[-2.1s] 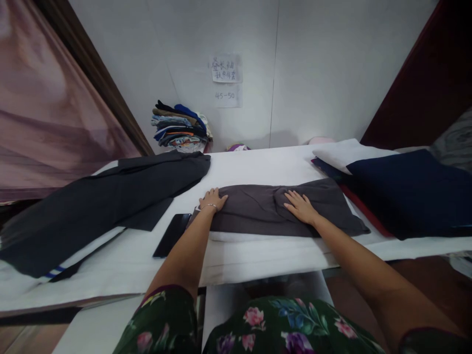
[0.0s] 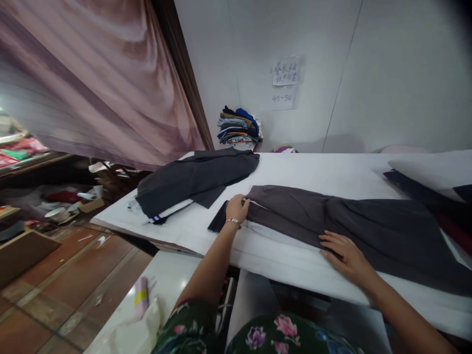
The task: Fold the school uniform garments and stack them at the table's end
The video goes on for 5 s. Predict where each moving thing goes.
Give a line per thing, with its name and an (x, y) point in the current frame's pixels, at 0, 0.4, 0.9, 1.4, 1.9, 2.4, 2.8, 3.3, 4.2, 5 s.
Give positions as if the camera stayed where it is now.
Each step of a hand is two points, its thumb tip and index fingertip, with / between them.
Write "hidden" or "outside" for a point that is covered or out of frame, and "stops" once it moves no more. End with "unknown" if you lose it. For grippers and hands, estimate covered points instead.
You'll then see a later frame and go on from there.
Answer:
gray and white school trousers: (336, 224) (338, 221) (339, 217) (343, 207) (344, 202) stops
left hand: (248, 200)/(247, 197) (254, 197)/(251, 194) (265, 185)/(262, 181) (271, 188)/(270, 184) (288, 188)/(290, 183) (296, 196)/(295, 190) stops
right hand: (325, 254)/(318, 246) (327, 251)/(320, 246) (301, 218)/(298, 208) (300, 219)/(298, 208) (299, 219)/(297, 207) (347, 194)/(346, 184) (356, 207)/(360, 200) (332, 209)/(331, 200) (348, 195)/(349, 186) (372, 205)/(381, 199)

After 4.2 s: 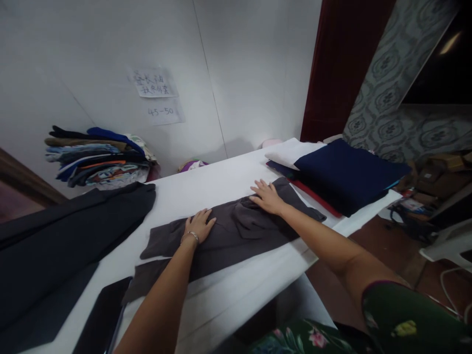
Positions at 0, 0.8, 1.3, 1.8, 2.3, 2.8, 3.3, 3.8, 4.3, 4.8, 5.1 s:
gray and white school trousers: (236, 230) (236, 230) (236, 230) (236, 230) (245, 238) (240, 239) (235, 234) stops
left hand: (214, 219)/(212, 211) (213, 219)/(211, 211) (257, 217)/(254, 206) (249, 219)/(247, 208) (251, 217)/(249, 207) (259, 235)/(254, 216) (249, 232)/(252, 219) (248, 234)/(252, 220) (247, 235)/(252, 223) (253, 227)/(249, 216) (252, 225)/(247, 214)
right hand: (251, 198)/(251, 188) (270, 195)/(273, 187) (270, 194)/(273, 187) (282, 199)/(283, 191) (309, 195)/(303, 196) (319, 223)/(311, 211) (318, 220)/(310, 213) (291, 229)/(282, 216) (278, 230)/(270, 215) (253, 228)/(250, 214) (259, 214)/(254, 207)

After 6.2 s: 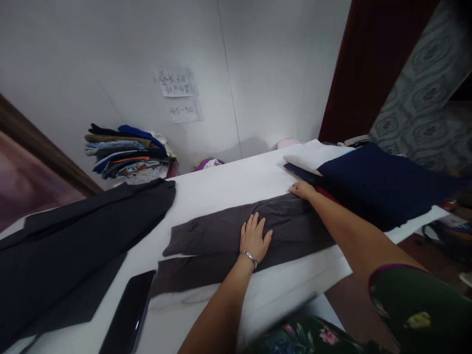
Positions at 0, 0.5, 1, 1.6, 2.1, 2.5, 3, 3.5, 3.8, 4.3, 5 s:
gray and white school trousers: (251, 236) (260, 243) (260, 243) (260, 243) (270, 238) (272, 237) (275, 240) (277, 240) (284, 238) (281, 236) (281, 235)
right hand: (289, 190)/(292, 188) (278, 205)/(275, 199) (287, 201)/(287, 192) (304, 194)/(304, 187) (305, 197)/(303, 189) (285, 204)/(284, 195) (283, 209)/(281, 199) (288, 213)/(280, 211) (285, 215)/(279, 197) (288, 220)/(282, 218) (288, 224)/(279, 220)

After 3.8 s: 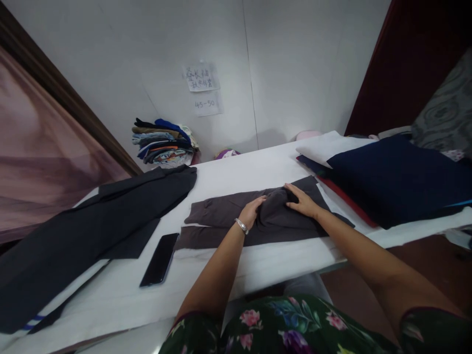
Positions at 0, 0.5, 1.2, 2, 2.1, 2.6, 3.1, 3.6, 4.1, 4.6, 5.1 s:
gray and white school trousers: (272, 213) (272, 214) (274, 213) (265, 215) (265, 215) (265, 215) (260, 218) (261, 217) (259, 217) (264, 217) (261, 219)
left hand: (263, 200)/(267, 197) (262, 204)/(262, 198) (275, 211)/(277, 204) (273, 211)/(275, 204) (274, 211)/(275, 205) (274, 215)/(275, 205) (201, 235)/(201, 224) (191, 256)/(199, 241) (191, 239)/(195, 226) (211, 201)/(209, 196) (209, 205)/(205, 200)
right hand: (287, 203)/(283, 186) (290, 206)/(283, 204) (289, 210)/(281, 206) (291, 194)/(292, 188) (294, 192)/(297, 186) (274, 211)/(270, 201) (268, 230)/(260, 215) (263, 246)/(258, 241) (260, 235)/(253, 232) (259, 193)/(259, 188) (262, 194)/(261, 194)

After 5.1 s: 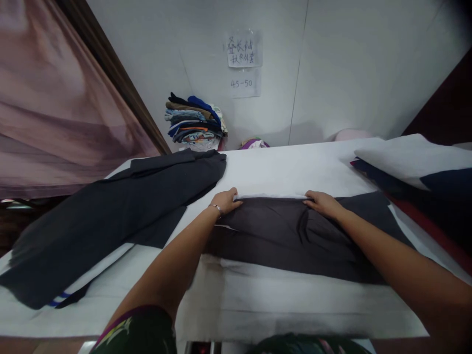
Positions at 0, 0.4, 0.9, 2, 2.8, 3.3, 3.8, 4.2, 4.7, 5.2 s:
gray and white school trousers: (306, 234) (305, 233) (311, 230) (311, 230) (311, 230) (313, 227) (314, 226) (317, 228) (310, 229) (323, 234)
left hand: (240, 201)/(236, 194) (241, 200)/(235, 194) (258, 214)/(251, 201) (308, 230)/(307, 220) (303, 233)/(301, 218) (232, 209)/(219, 206) (233, 208)/(228, 214) (236, 214)/(231, 213) (231, 208)/(228, 217) (255, 188)/(250, 186)
right hand: (305, 201)/(302, 199) (304, 199)/(301, 191) (320, 219)/(316, 207) (361, 224)/(354, 209) (322, 226)/(315, 214) (325, 229)/(317, 216) (326, 230)/(318, 217) (329, 231)/(323, 216) (320, 242)/(311, 224) (316, 243)/(308, 225)

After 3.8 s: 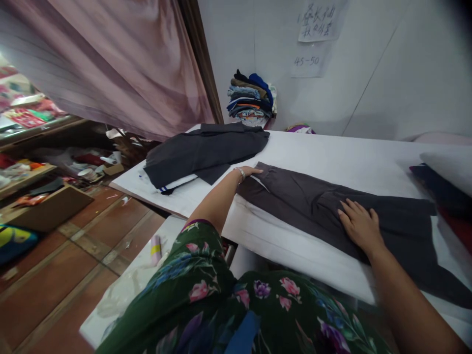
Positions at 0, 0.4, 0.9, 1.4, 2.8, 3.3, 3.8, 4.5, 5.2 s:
gray and white school trousers: (330, 207) (331, 209) (324, 207) (332, 204) (373, 224) (367, 221) (378, 223) (377, 225) (368, 222)
left hand: (263, 173)/(258, 177) (264, 177)/(261, 177) (262, 171)/(258, 178) (287, 153)/(283, 154) (430, 196)/(406, 186) (418, 211)/(401, 202) (384, 202)/(389, 192) (367, 225)/(362, 203) (368, 229)/(363, 206)
right hand: (340, 212)/(338, 203) (342, 212)/(343, 201) (329, 218)/(327, 203) (325, 218)/(323, 204) (385, 233)/(378, 221) (438, 227)/(413, 220) (426, 232)/(427, 223) (435, 239)/(432, 230) (382, 208)/(390, 199)

